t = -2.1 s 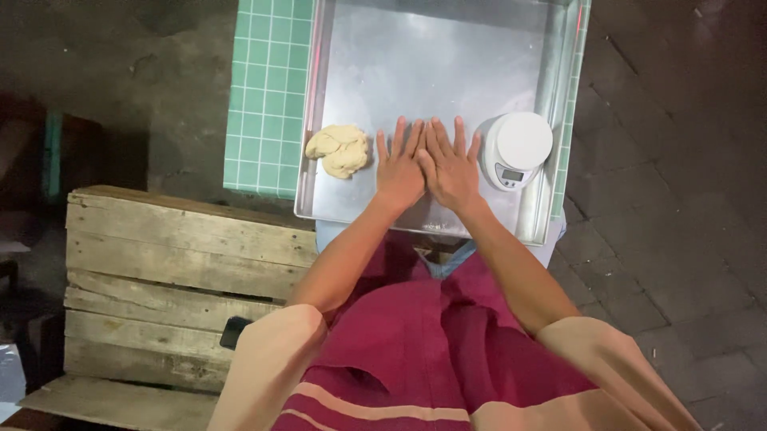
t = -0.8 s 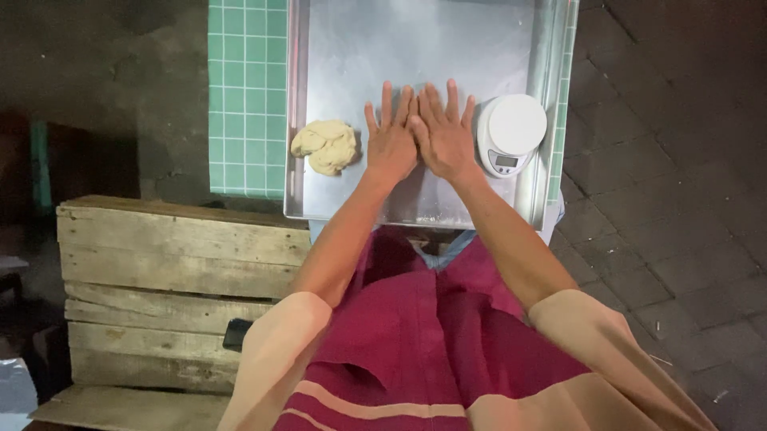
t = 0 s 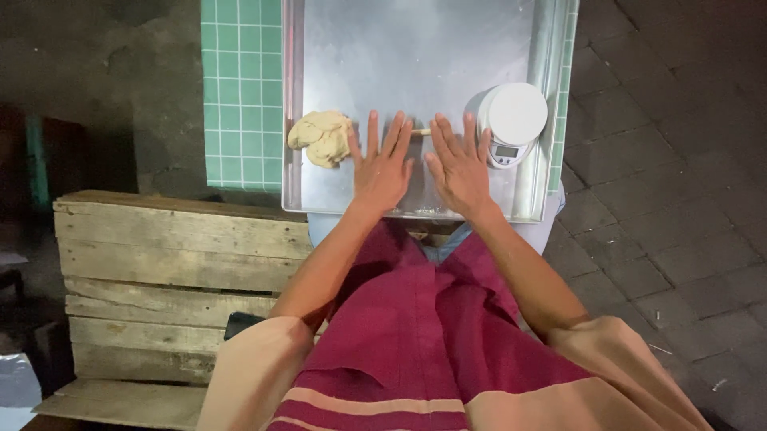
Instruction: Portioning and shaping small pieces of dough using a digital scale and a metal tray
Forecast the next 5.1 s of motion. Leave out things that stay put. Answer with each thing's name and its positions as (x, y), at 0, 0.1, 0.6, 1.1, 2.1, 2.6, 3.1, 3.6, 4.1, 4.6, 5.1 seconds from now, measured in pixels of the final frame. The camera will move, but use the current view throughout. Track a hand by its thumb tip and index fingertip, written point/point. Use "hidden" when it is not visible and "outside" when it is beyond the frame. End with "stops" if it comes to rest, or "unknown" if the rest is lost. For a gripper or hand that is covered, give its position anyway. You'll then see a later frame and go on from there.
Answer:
small piece of dough: (421, 132) (420, 132) (419, 148) (418, 156) (409, 117) (413, 128) (416, 139) (415, 149) (415, 144) (413, 151) (413, 162)
left hand: (411, 160)/(409, 122) (415, 150)/(414, 113) (412, 181)/(410, 145) (401, 173)/(402, 145) (407, 148)/(407, 115) (408, 136)/(411, 100) (410, 170)/(406, 135) (409, 181)/(400, 150) (393, 153)/(396, 121) (406, 180)/(408, 144) (390, 180)/(396, 152)
right hand: (427, 157)/(433, 123) (420, 146)/(426, 111) (419, 178)/(426, 144) (431, 171)/(433, 144) (416, 152)/(424, 118) (409, 137)/(419, 101) (420, 169)/(428, 136) (427, 186)/(436, 153) (429, 158)/(435, 123) (413, 176)/(419, 144) (426, 186)/(429, 154)

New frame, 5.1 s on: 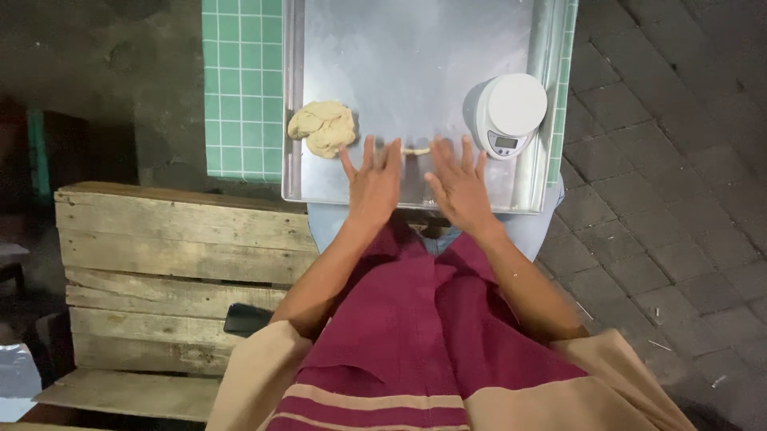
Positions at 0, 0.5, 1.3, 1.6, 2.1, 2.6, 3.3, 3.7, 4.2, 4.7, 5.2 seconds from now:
left hand: (390, 169)/(396, 141) (396, 144)/(391, 146) (418, 172)/(413, 162) (413, 172)/(405, 157) (417, 167)/(401, 147) (423, 169)/(413, 152) (419, 171)/(416, 157) (418, 169)/(414, 151) (418, 166)/(414, 148) (421, 162)/(415, 157) (421, 164)/(416, 155)
right hand: (427, 175)/(429, 143) (428, 171)/(427, 165) (422, 165)/(425, 161) (421, 166)/(426, 156) (425, 165)/(423, 157) (424, 172)/(416, 165) (425, 168)/(421, 161) (427, 166)/(431, 159) (424, 169)/(425, 161) (425, 168)/(430, 155) (429, 170)/(428, 153)

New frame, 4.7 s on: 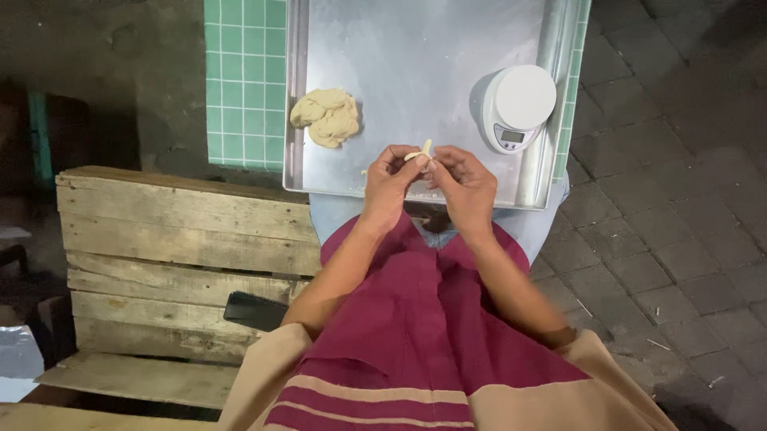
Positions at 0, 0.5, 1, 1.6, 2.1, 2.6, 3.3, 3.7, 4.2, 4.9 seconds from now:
small piece of dough: (423, 153) (425, 151) (420, 151) (424, 150) (424, 161) (429, 160) (424, 166) (426, 159) (426, 155) (414, 111)
left hand: (426, 156)/(420, 150) (426, 159)/(421, 149) (422, 159)/(422, 145) (428, 155)/(421, 149) (423, 156)/(421, 146) (425, 153)/(421, 143) (423, 160)/(423, 147) (416, 156)/(416, 142) (412, 151)/(409, 137) (403, 108)/(405, 101)
right hand: (430, 162)/(436, 149) (433, 164)/(434, 147) (430, 168)/(429, 154) (428, 170)/(428, 153) (428, 169)/(429, 153) (431, 168)/(431, 148) (428, 174)/(426, 152) (433, 168)/(437, 154) (430, 162)/(440, 149) (420, 120)/(420, 104)

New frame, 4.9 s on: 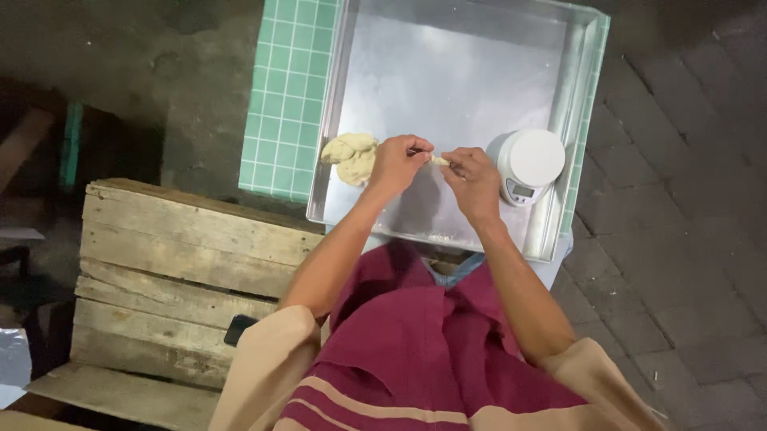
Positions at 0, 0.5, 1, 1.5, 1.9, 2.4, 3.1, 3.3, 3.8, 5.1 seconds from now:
small piece of dough: (439, 160) (436, 152) (433, 152) (442, 154) (444, 159) (446, 159) (462, 187) (461, 195) (457, 198) hidden
left hand: (428, 157)/(430, 151) (423, 147)/(425, 147) (412, 151)/(417, 143) (435, 155)/(440, 161) (430, 161)/(437, 165) (419, 166)/(424, 143) (457, 193)/(455, 187) (464, 200)/(456, 195) (456, 206)/(452, 201) (454, 208)/(465, 190)
right hand: (443, 169)/(445, 155) (440, 157)/(441, 149) (453, 172)/(454, 154) (455, 213)/(460, 198) (445, 180)/(452, 154) (455, 198)/(468, 171) (462, 191)/(468, 178) (462, 196)/(465, 186) (458, 205)/(459, 201) (488, 168)/(511, 128)

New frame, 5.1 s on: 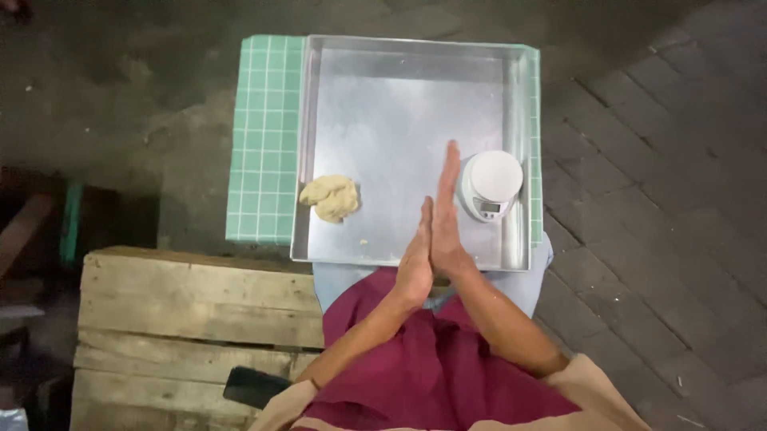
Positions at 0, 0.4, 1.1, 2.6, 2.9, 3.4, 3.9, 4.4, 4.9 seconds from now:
left hand: (422, 236)/(431, 219) (385, 205)/(401, 173) (415, 207)/(385, 158) (321, 159)/(289, 146) (321, 159)/(288, 144) (321, 158)/(290, 145) (315, 159)/(288, 148) (401, 216)/(400, 201) (401, 224)/(406, 221)
right hand: (430, 194)/(448, 159) (417, 238)/(409, 179) (438, 219)/(401, 204) (394, 214)/(403, 185) (373, 157)/(387, 128) (398, 220)/(403, 191) (419, 217)/(416, 208) (409, 220)/(413, 209) (408, 235)/(410, 215)

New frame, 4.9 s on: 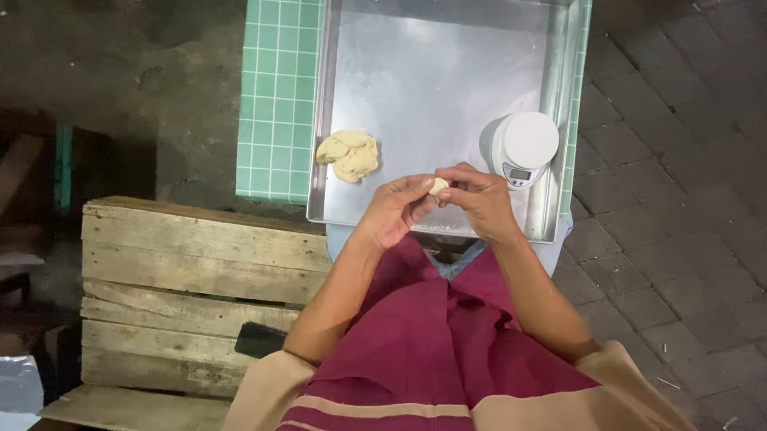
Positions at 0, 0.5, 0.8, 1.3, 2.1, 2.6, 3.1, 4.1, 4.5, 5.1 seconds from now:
small piece of dough: (439, 186) (426, 174) (432, 181) (424, 187) (430, 182) (436, 181) hidden hidden hidden hidden
left hand: (430, 182)/(433, 179) (431, 176)/(428, 172) (427, 183)/(421, 165) (426, 181)/(425, 178) (432, 183)/(432, 173) (426, 176)/(426, 173) (415, 171)/(446, 175) (391, 137)/(355, 104) (289, 167)/(270, 152) (278, 323)/(249, 348)
right hand: (437, 194)/(441, 173) (431, 188)/(432, 172) (432, 192)/(437, 176) (425, 194)/(427, 183) (431, 186)/(435, 174) (431, 187)/(436, 175) (426, 194)/(435, 134) (429, 176)/(431, 154) (445, 175)/(444, 148) (441, 172)/(437, 146)

